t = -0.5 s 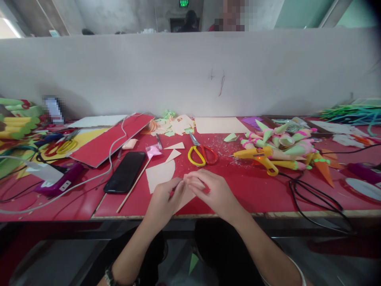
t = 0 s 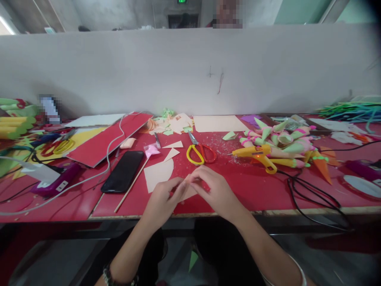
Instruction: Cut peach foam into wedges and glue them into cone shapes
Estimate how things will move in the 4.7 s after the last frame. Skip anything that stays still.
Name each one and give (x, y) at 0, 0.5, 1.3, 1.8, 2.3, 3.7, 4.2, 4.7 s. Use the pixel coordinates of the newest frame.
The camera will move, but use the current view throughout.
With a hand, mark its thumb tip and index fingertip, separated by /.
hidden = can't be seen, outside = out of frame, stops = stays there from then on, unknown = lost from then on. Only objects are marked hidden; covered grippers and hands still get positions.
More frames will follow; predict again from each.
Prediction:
folded peach triangle: (189, 191) (197, 181) (201, 181) (202, 178) (188, 180) (166, 128) (160, 121) (175, 134)
scissors with yellow and red handles: (198, 150) (198, 150) (198, 150) (198, 150) (198, 150) (221, 161) (211, 171) (210, 174)
left hand: (186, 184)/(180, 196) (185, 183)/(178, 198) (184, 187)/(182, 199) (170, 179)/(167, 192) (185, 183)/(179, 185) (168, 135)/(162, 148) (164, 129)/(156, 143) (179, 140)/(167, 155)
right hand: (193, 183)/(189, 185) (202, 171)/(201, 177) (208, 169)/(208, 175) (208, 169)/(209, 175) (186, 170)/(183, 174) (215, 163)/(208, 168) (201, 190)/(204, 166) (201, 190)/(204, 172)

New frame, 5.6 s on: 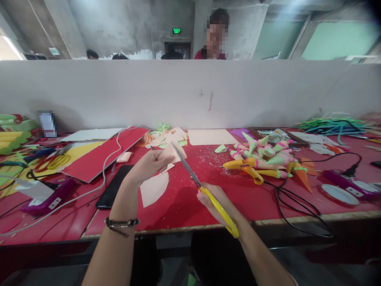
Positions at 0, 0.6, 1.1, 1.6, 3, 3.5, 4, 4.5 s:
folded peach triangle: (170, 154) (166, 161) (172, 170) (172, 170) hidden (165, 167) stops
fan-shaped peach sheet: (154, 188) (154, 188) (154, 188) (154, 188) (154, 188) (157, 189) (163, 209) (208, 195)
scissors with yellow and red handles: (202, 188) (212, 181) (212, 182) (207, 185) (194, 168) (190, 164) (195, 165) (195, 165)
small peach offcut: (180, 152) (199, 181) hidden hidden hidden hidden hidden hidden
left hand: (175, 158)/(161, 171) (170, 163)/(162, 173) (199, 185)/(201, 184) (184, 142)/(182, 141) unknown
right hand: (194, 195)/(206, 200) (206, 178)/(210, 194) (206, 180)/(212, 194) (202, 182)/(204, 196) (196, 173)/(199, 170) (195, 165)/(195, 166) (188, 199)/(181, 186) (221, 198)/(214, 199)

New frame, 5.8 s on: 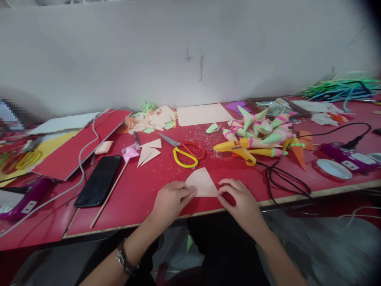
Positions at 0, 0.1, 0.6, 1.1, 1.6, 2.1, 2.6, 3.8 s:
right hand: (220, 194)/(219, 196) (220, 194)/(220, 196) (222, 195)/(218, 194) (220, 192)/(218, 194) (219, 189)/(219, 191) (220, 187)/(221, 190) (220, 191)/(218, 192) (225, 188)/(219, 186)

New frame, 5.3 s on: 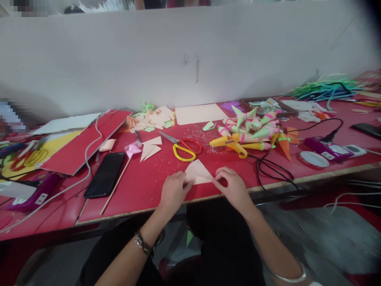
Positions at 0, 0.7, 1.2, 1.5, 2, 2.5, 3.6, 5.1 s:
fan-shaped peach sheet: (198, 172) (197, 173) (196, 173) (196, 174) (197, 173) (199, 172) (194, 174) (206, 181)
left hand: (192, 180)/(185, 187) (193, 182)/(184, 183) (194, 182)/(190, 181) (193, 181)/(186, 185) (192, 178)/(183, 184) (190, 181)/(201, 176) (172, 193)/(187, 185) (196, 189)/(192, 195)
right hand: (213, 179)/(217, 183) (213, 179)/(217, 184) (211, 180)/(214, 183) (212, 180)/(213, 182) (212, 179)/(213, 182) (212, 179)/(213, 182) (212, 193)/(201, 181) (207, 184)/(212, 187)

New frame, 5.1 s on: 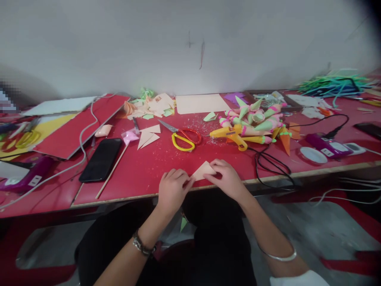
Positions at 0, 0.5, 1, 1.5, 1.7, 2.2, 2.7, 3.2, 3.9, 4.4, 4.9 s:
fan-shaped peach sheet: (203, 171) (203, 171) (199, 177) (199, 171) (200, 172) (203, 175) (195, 164) (194, 165) (194, 165) (194, 165) (195, 161)
left hand: (193, 178)/(188, 184) (194, 178)/(187, 181) (194, 185)/(195, 164) (188, 179)/(187, 162) (189, 177)/(188, 155) (195, 179)/(197, 163) (193, 179)/(194, 174) (194, 174)/(185, 180) (192, 173)/(184, 180) (182, 174)/(185, 170) (188, 182)/(201, 173)
right hand: (204, 174)/(209, 177) (210, 173)/(211, 176) (203, 170)/(201, 178) (208, 158)/(200, 165) (218, 156)/(206, 159) (205, 182)/(201, 174) (206, 173)/(204, 174) (207, 168)/(209, 171) stops

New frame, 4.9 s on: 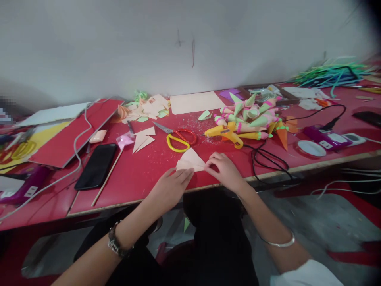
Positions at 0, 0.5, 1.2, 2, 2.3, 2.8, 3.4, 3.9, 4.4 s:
fan-shaped peach sheet: (190, 162) (189, 164) (187, 165) (187, 166) (187, 166) (189, 166) (187, 166) stops
left hand: (185, 184)/(197, 174) (189, 176)/(184, 157) (188, 177)/(178, 157) (188, 174)/(178, 155) (190, 173)/(178, 156) (188, 174)/(179, 157) (188, 175)/(178, 156) (174, 177)/(168, 163) (190, 194)/(188, 174)
right hand: (205, 167)/(206, 169) (205, 168)/(204, 168) (200, 172)/(200, 172) (199, 171)/(200, 172) (193, 172)/(202, 173) (204, 169)/(205, 170) (197, 174)/(198, 170) (196, 171)/(198, 172) (188, 176)/(187, 182)

